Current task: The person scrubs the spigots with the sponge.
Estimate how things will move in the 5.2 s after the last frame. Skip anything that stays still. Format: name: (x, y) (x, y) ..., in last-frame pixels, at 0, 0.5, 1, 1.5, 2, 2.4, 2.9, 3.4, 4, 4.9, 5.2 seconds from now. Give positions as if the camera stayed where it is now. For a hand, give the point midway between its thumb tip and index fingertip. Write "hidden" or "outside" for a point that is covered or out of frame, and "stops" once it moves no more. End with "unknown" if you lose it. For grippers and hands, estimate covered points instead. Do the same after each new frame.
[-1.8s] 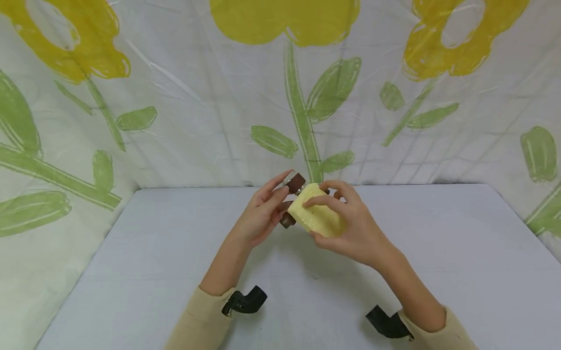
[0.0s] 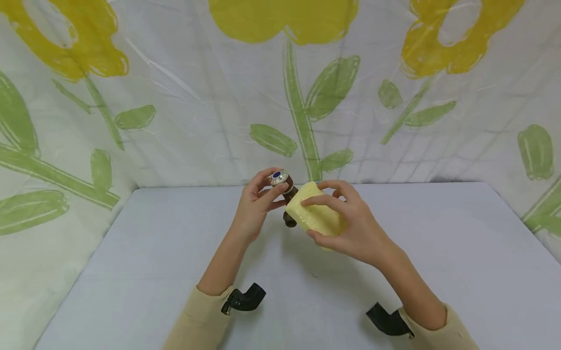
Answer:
yellow sponge: (316, 213) (315, 212) (334, 199) (330, 202) (332, 200) (331, 201) (334, 199) (332, 197) (327, 200) (320, 202) (319, 203)
left hand: (282, 178) (279, 179) (279, 183) (276, 185) (282, 190) (283, 190) (284, 190) (284, 192) (282, 196) (286, 186) (285, 186)
right hand: (303, 220) (304, 219) (323, 198) (325, 191) (328, 188) (326, 190) (323, 197) (319, 201) (315, 206) (307, 211) (306, 212)

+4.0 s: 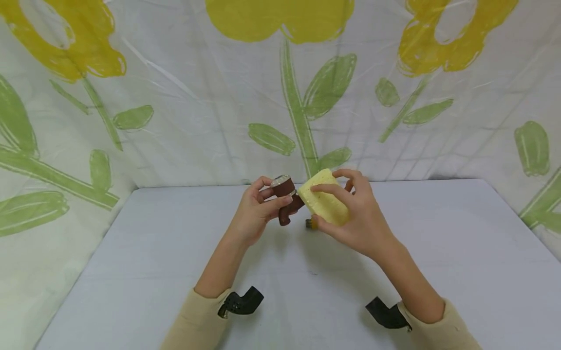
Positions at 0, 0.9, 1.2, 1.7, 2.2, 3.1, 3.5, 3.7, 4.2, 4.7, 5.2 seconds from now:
yellow sponge: (325, 198) (318, 201) (317, 202) (318, 201) (323, 197) (312, 205) (313, 204) (312, 206) (320, 203) (316, 208) (314, 208)
left hand: (281, 195) (284, 185) (283, 185) (283, 185) (282, 182) (279, 183) (278, 183) (277, 184) (276, 184) (282, 182) (282, 183)
right hand: (313, 205) (305, 209) (304, 211) (306, 209) (310, 204) (300, 212) (302, 212) (301, 213) (308, 210) (306, 212) (303, 214)

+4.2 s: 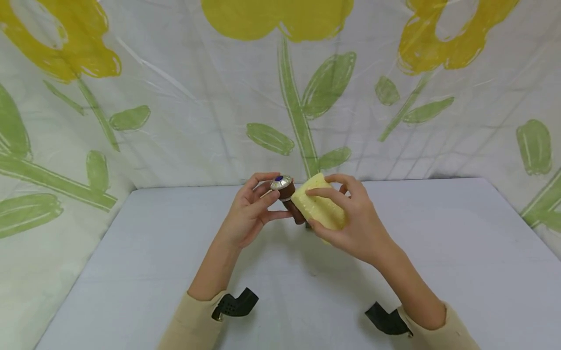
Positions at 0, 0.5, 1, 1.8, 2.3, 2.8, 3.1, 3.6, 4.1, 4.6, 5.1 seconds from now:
brown spigot with silver-capped knob: (288, 199) (286, 197) (285, 196) (287, 199) (284, 203) (286, 203) (296, 199) (299, 195) (299, 195) (297, 194) (287, 186)
yellow sponge: (319, 204) (315, 209) (313, 209) (321, 201) (323, 202) (327, 196) (331, 191) (326, 193) (325, 194) (322, 197) (306, 208)
right hand: (307, 211) (305, 213) (302, 215) (308, 210) (310, 210) (313, 205) (322, 192) (328, 180) (328, 180) (323, 184) (307, 200)

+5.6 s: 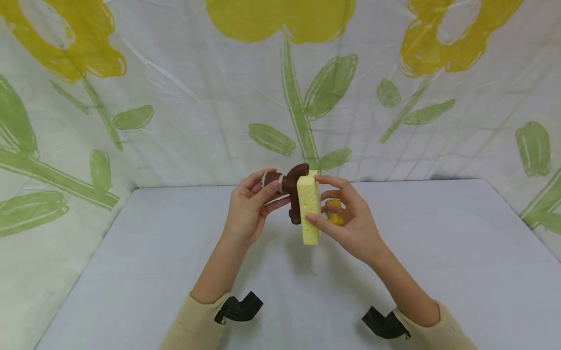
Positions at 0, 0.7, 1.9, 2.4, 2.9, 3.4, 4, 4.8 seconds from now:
brown spigot with silver-capped knob: (290, 187) (293, 187) (292, 184) (293, 189) (294, 198) (301, 200) (298, 203) (310, 209)
yellow sponge: (309, 207) (311, 206) (313, 218) (316, 219) (315, 215) (318, 207) (319, 202) (330, 194)
left hand: (275, 178) (276, 179) (273, 176) (275, 175) (282, 183) (290, 187) (296, 189) (304, 201)
right hand: (310, 199) (312, 198) (312, 206) (313, 203) (311, 199) (315, 194) (317, 194) (330, 181)

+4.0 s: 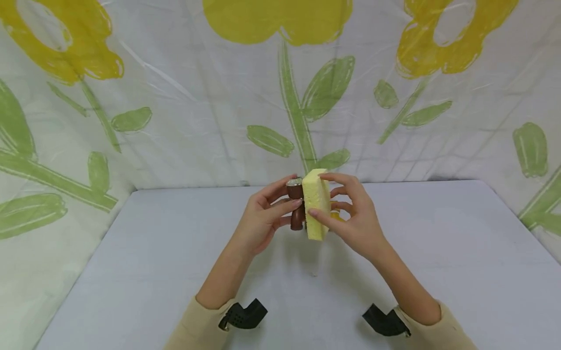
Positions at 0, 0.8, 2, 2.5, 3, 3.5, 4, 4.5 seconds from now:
brown spigot with silver-capped knob: (296, 204) (308, 210) (306, 208) (308, 209) (309, 206) (312, 210) (308, 214) (301, 212)
yellow sponge: (316, 203) (328, 195) (325, 185) (330, 183) (330, 182) (334, 181) (330, 183) (327, 191)
left hand: (294, 190) (302, 202) (303, 198) (299, 197) (301, 200) (296, 205) (296, 209) (293, 204)
right hand: (315, 195) (328, 182) (327, 181) (333, 178) (334, 179) (338, 173) (337, 176) (335, 180)

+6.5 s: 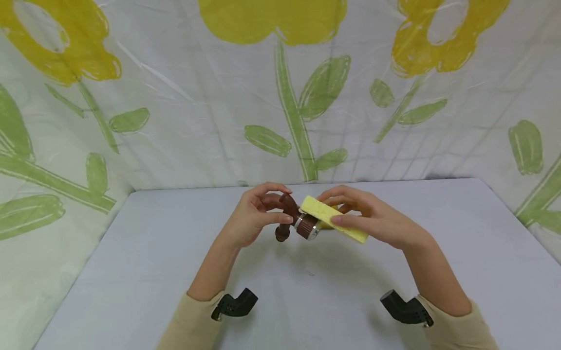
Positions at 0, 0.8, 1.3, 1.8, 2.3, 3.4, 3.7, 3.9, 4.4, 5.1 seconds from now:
brown spigot with silver-capped knob: (292, 216) (290, 216) (291, 217) (292, 216) (290, 212) (291, 211) (291, 209) (287, 206) stops
yellow sponge: (333, 219) (335, 213) (336, 207) (335, 203) (334, 200) (337, 205) (335, 204) (333, 206) (330, 201) (329, 202)
left hand: (286, 207) (287, 204) (288, 202) (285, 201) (281, 199) (280, 198) (279, 197) stops
right hand: (320, 211) (320, 213) (320, 212) (319, 212) (319, 216) (323, 205) (325, 193) (325, 194) (317, 202) (323, 194)

